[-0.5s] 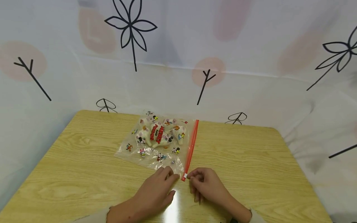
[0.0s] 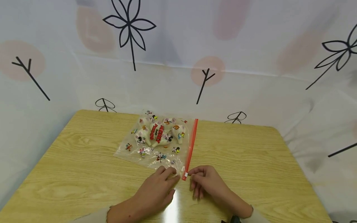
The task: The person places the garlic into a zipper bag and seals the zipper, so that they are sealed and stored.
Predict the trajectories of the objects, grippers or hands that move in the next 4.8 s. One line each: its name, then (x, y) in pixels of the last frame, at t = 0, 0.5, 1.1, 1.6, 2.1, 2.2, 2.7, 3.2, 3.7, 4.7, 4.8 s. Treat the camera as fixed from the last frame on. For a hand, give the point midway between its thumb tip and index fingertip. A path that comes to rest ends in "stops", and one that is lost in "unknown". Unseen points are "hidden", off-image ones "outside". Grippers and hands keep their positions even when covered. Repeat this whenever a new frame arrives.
left hand: (182, 185) (182, 184) (183, 184) (182, 185) (194, 194) (195, 191) (197, 179) stops
right hand: (194, 179) (192, 179) (193, 177) (189, 178) (192, 175) (194, 174) (195, 174) (193, 175) (193, 174) (193, 172) (194, 170)

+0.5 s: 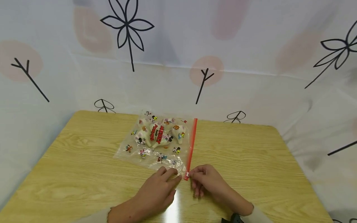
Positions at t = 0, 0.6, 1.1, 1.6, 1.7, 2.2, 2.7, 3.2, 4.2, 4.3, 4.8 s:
left hand: (183, 185) (185, 184) (184, 185) (196, 194) (197, 190) (198, 179) stops
right hand: (194, 179) (195, 177) (191, 178) (194, 175) (195, 174) (196, 174) (195, 176) (194, 174) (195, 172) (195, 170) (196, 159)

